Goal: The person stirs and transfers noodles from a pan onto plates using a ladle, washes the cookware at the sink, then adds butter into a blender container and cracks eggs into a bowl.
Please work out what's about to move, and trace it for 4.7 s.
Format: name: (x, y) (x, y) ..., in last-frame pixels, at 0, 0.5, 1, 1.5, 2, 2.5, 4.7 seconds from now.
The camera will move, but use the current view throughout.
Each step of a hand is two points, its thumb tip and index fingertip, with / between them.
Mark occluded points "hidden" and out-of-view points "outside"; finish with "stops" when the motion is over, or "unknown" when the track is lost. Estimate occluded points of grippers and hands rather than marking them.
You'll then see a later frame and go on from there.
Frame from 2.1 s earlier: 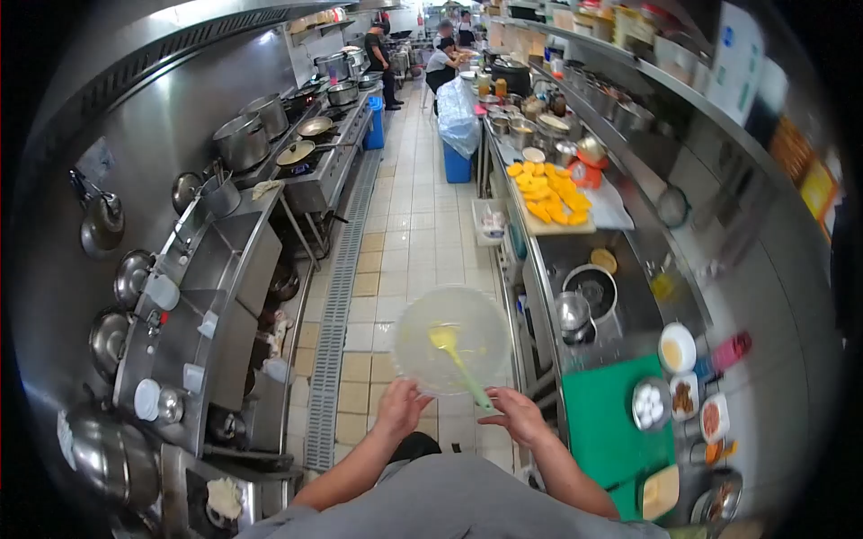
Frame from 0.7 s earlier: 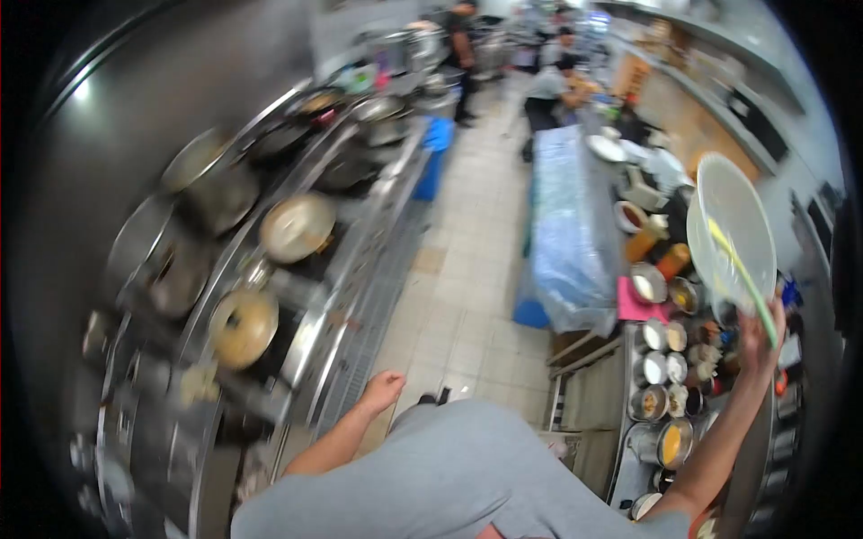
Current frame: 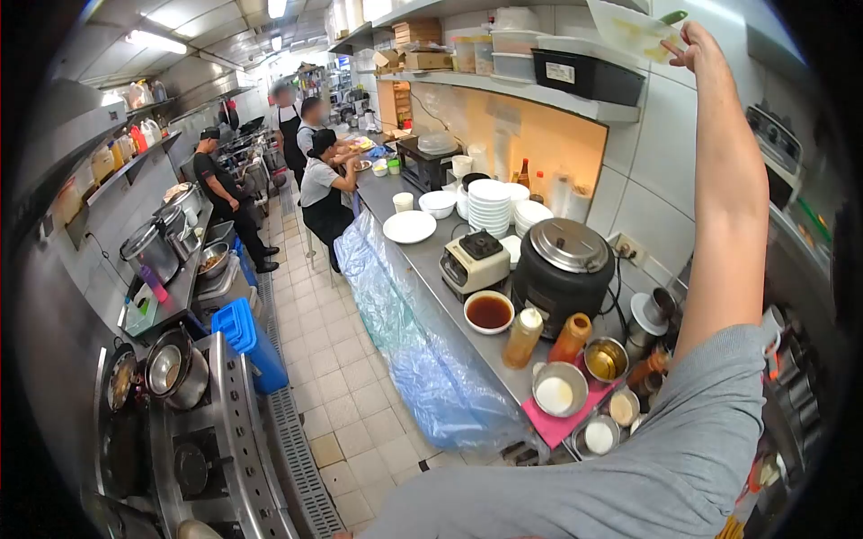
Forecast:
translucent plastic mixing bowl: (634, 30) (590, 22) (551, 23) hidden hidden hidden hidden
dark wooden-handled pan of fried food: (121, 380) (121, 380) (121, 380) (121, 380) (121, 380) (119, 375) (112, 422)
left hand: (341, 524)/(343, 527) (307, 536)/(312, 538) (288, 490)/(290, 493) (281, 500)/(287, 499) (256, 498)/(266, 500) (341, 495)/(344, 501) unknown
right hand: (677, 28)/(679, 29) (628, 11)/(627, 6) (559, 18)/(579, 10) (409, 18)/(418, 14) (148, 352)/(155, 370) (128, 376)/(131, 379) outside

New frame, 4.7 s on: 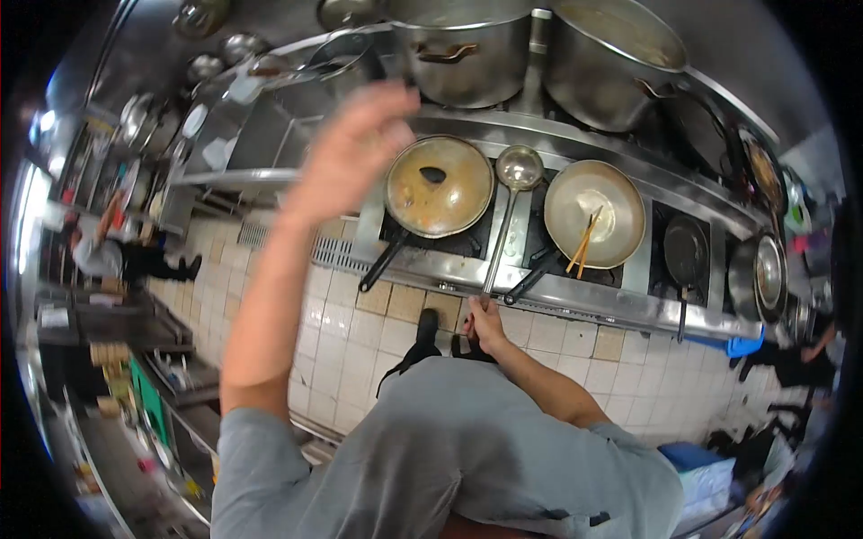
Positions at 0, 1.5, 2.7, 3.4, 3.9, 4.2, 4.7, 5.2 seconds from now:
long steel ladle with wooden handle: (503, 232) hidden (502, 322) (515, 491) (615, 478) (595, 433) (611, 377) (588, 312)
glass lid with black knob: (440, 185) hidden hidden (534, 3) stops
black-handled frying pan of noodles: (440, 190) (440, 190) (462, 240) (564, 382) (618, 368) (606, 329) (556, 259) (558, 224)

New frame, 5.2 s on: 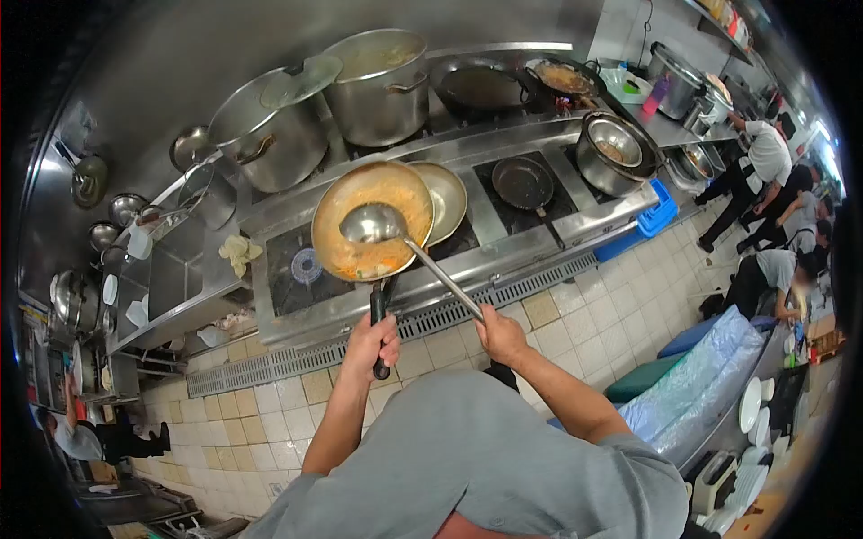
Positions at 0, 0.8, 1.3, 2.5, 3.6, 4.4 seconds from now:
long steel ladle with wooden handle: (431, 267) (524, 93) (553, 101) (623, 292) (720, 345) (747, 333)
black-handled frying pan of noodles: (372, 221) (426, 202) (452, 165) (593, 250) (709, 316) (735, 319)
left hand: (392, 319)/(388, 321) (488, 274)/(484, 278) (490, 232)/(481, 237) (561, 322)/(554, 319) (685, 327)/(682, 322) (715, 312)/(712, 307)
right hand: (477, 322)/(484, 305) (527, 92)/(532, 97) (576, 126)/(566, 126) (635, 363)/(644, 335) (708, 363)/(708, 364) (731, 354)/(740, 353)

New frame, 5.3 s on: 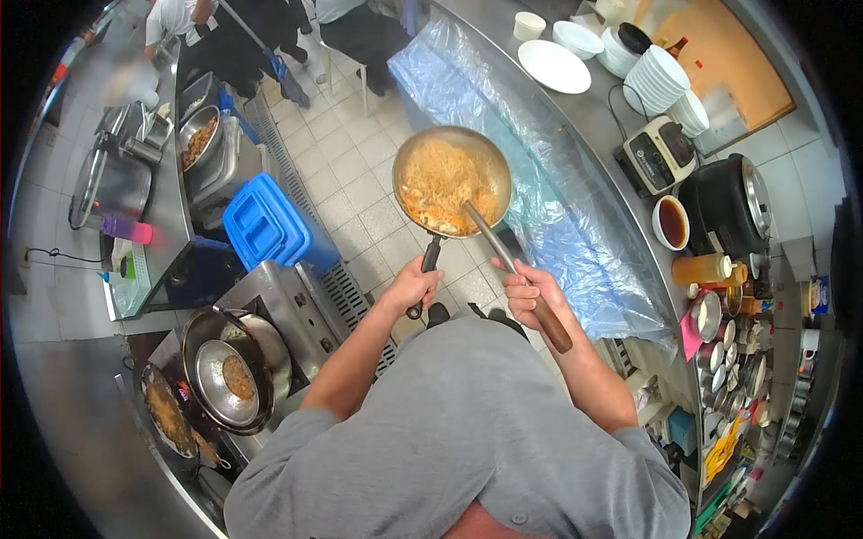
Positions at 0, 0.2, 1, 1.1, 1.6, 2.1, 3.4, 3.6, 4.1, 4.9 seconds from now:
long steel ladle with wooden handle: (499, 249) (508, 248) (621, 57) (625, 43) (589, 79) (598, 79) (520, 17) (481, 28) (450, 56) (533, 45)
black-handled frying pan of noodles: (452, 182) (454, 189) (523, 26) (518, 18) (496, 11) (493, 13) (447, 1) (420, 4) (401, 36) (476, 25)
left hand: (443, 273)/(435, 272) (441, 279)/(434, 277) (515, 90)/(507, 90) (512, 77)/(504, 77) (478, 59)/(472, 59) (474, 57)/(469, 58) (458, 49)/(450, 51) (454, 51)/(447, 55) (427, 82)/(419, 87) (475, 79)/(468, 80)
right hand: (518, 261)/(497, 260) (532, 268)/(510, 268) (648, 79)/(624, 75) (654, 66)/(630, 62) (593, 94)/(589, 96) (598, 102)/(601, 98) (544, 37)/(541, 30) (490, 36)/(486, 43) (466, 55)/(453, 65) (557, 55)/(542, 62)

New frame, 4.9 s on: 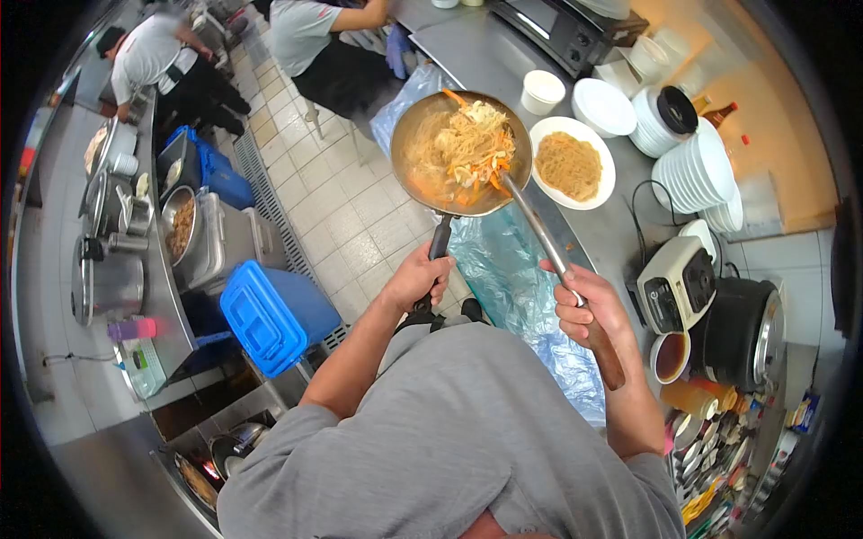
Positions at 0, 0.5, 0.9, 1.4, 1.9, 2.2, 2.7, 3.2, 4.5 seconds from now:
long steel ladle with wooden handle: (539, 236) (662, 222) (637, 224) (636, 229) (598, 213) (504, 235) (441, 243) (529, 215) (591, 213)
black-handled frying pan of noodles: (461, 152) (545, 114) (510, 112) (481, 145) (463, 130) (457, 125) (430, 136) (444, 120) (416, 132)
left hand: (455, 261)/(446, 257) (522, 219)/(516, 218) (494, 214)/(486, 213) (462, 254)/(454, 253) (434, 236)/(428, 233) (418, 229)/(413, 226) (394, 234)/(388, 230) (401, 217)/(396, 214) (376, 223)/(371, 222)
right hand: (570, 269)/(546, 267) (684, 269)/(657, 255) (648, 264)/(634, 256) (630, 266)/(627, 262) (601, 286)/(594, 270) (497, 295)/(500, 287) (456, 282)/(441, 279) (555, 299)/(523, 269) (576, 253)/(588, 242)

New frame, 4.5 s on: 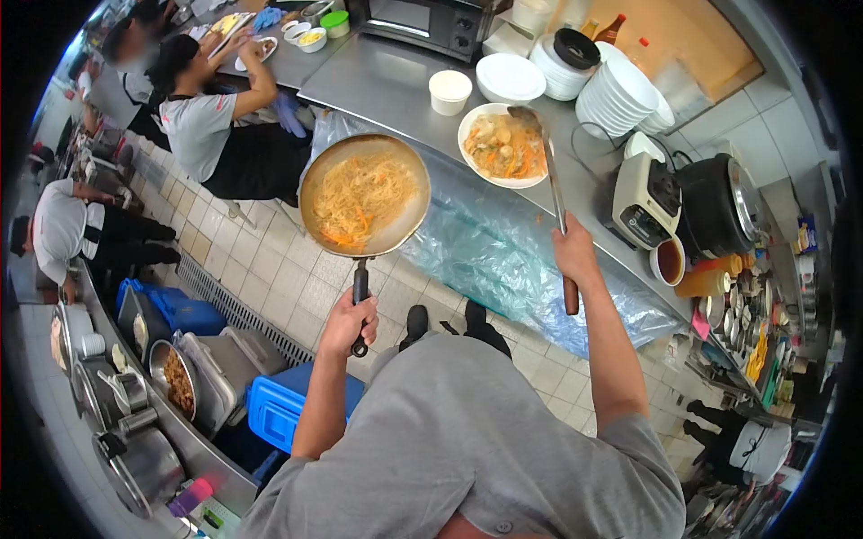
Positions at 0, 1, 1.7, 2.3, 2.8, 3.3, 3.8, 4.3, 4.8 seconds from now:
long steel ladle with wooden handle: (554, 189) (436, 222) (441, 281) (545, 214) (576, 189) (531, 241) (515, 217) (517, 262) (512, 238)
black-handled frying pan of noodles: (365, 195) (377, 197) (349, 205) (368, 199) (393, 188) (429, 185) (436, 219) (427, 228) (417, 235)
left hand: (375, 299)/(369, 301) (380, 305)/(372, 303) (368, 309)/(359, 310) (376, 309)/(370, 309) (412, 301)/(404, 300) (479, 283)/(471, 285) (486, 311)/(476, 313) (479, 318)/(469, 320) (474, 321)/(465, 321)
right hand: (558, 230)/(563, 214) (495, 283)/(484, 242) (486, 332)/(473, 315) (569, 278)/(551, 260) (586, 248)/(577, 229) (566, 282)/(547, 262) (564, 261)/(548, 229) (572, 275)/(549, 246) (560, 277)/(542, 249)

